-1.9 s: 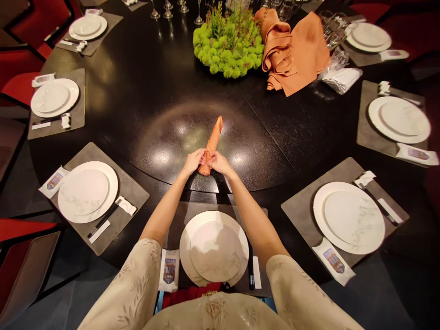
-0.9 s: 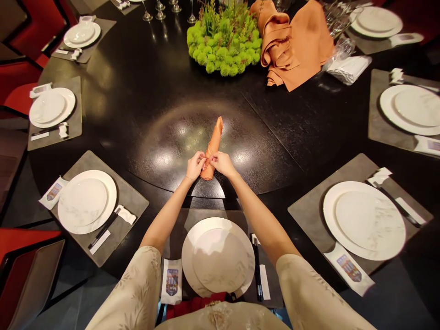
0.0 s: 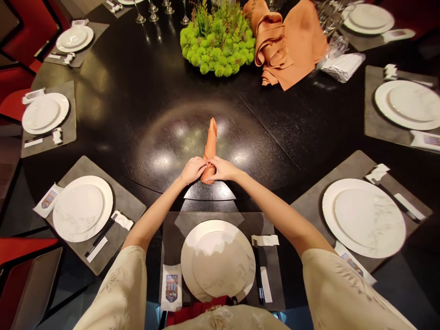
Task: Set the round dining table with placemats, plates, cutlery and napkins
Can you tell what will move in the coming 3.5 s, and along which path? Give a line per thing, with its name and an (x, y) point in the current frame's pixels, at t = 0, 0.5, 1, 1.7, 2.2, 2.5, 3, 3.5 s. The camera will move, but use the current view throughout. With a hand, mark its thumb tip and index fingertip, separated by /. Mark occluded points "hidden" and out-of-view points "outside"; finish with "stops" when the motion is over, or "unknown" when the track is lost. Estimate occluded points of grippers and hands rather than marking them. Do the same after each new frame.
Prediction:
orange napkin rolled into a tall cone: (210, 151) (209, 151) (210, 152) (207, 149) (209, 150) (207, 174) (216, 275) (227, 318)
left hand: (207, 166)/(209, 166) (207, 169)/(207, 169) (207, 166)/(206, 169) (209, 171)/(197, 167) (211, 177)/(204, 161) unknown
right hand: (207, 180)/(206, 163) (205, 180)/(205, 164) (205, 180)/(204, 163) (214, 162)/(213, 157) (198, 157)/(202, 148) (194, 178)/(199, 168) outside/(206, 316) outside

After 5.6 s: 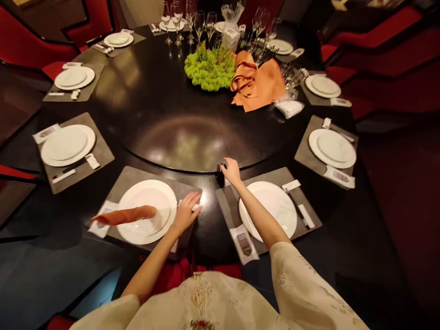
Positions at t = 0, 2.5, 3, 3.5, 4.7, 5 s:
orange cloth napkin: (265, 85) hidden (309, 128) (225, 141) (205, 139) (212, 143)

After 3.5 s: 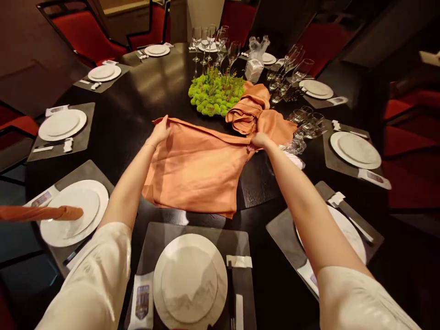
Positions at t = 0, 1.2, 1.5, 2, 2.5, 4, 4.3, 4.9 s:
orange cloth napkin: (198, 168) (177, 153) (182, 160) (198, 172) stops
left hand: (172, 127)/(167, 119) (134, 190)/(133, 193) (131, 176)/(129, 179) (148, 172)/(147, 174) (178, 191)/(184, 180) (198, 151)/(199, 143) (201, 159)/(205, 156) (177, 181)/(185, 173)

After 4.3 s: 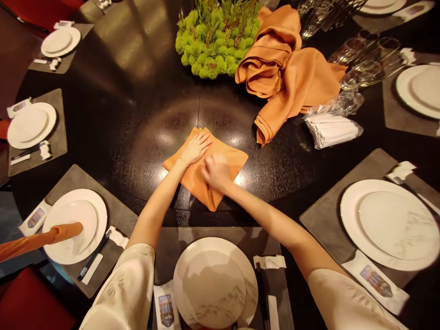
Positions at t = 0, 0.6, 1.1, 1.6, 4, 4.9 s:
orange cloth napkin: (206, 167) (206, 168) (204, 168) (204, 165) (204, 177) (196, 176)
left hand: (207, 146)/(212, 141) (180, 182)/(188, 170) (188, 194)/(197, 184) (186, 177)/(190, 172) (212, 197)/(212, 184) (186, 193)/(188, 191)
right hand: (202, 167)/(202, 158) (234, 189)/(230, 174) (223, 191)/(215, 180) (225, 172)/(221, 169) (209, 192)/(201, 195) (210, 192)/(208, 190)

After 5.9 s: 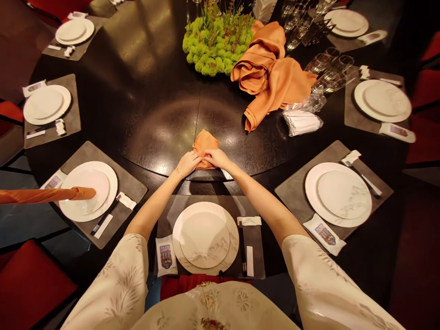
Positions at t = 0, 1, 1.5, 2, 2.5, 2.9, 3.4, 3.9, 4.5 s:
orange cloth napkin: (205, 148) (201, 157) (222, 217) (262, 246) (278, 308) (268, 317) (236, 269) (202, 328) (209, 313)
left hand: (202, 162)/(204, 161) (202, 167)/(197, 159) (202, 232)/(207, 221) (197, 245)/(190, 248) outside outside/(174, 329) outside/(175, 313) (185, 312)/(183, 290) (182, 313)/(187, 291)
right hand: (204, 157)/(204, 157) (200, 172)/(200, 164) (214, 210)/(216, 196) (228, 236)/(241, 211) (234, 288)/(249, 249) (223, 317)/(233, 273) (209, 317)/(220, 275) outside/(217, 315) (220, 313)/(221, 289)

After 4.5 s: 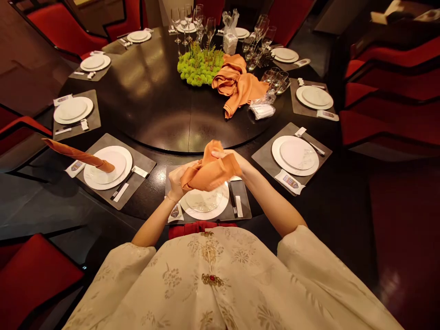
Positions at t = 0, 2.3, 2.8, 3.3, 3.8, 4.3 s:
orange cloth napkin: (210, 169) (209, 186) (205, 183) (197, 168) (201, 155) (204, 155)
left hand: (195, 174)/(197, 165) (193, 179)/(197, 175) unknown
right hand: (214, 152)/(215, 159) (219, 161)/(220, 160) (226, 147)/(217, 153) (223, 161)/(221, 159) (199, 173)/(199, 165) (197, 166)/(196, 160)

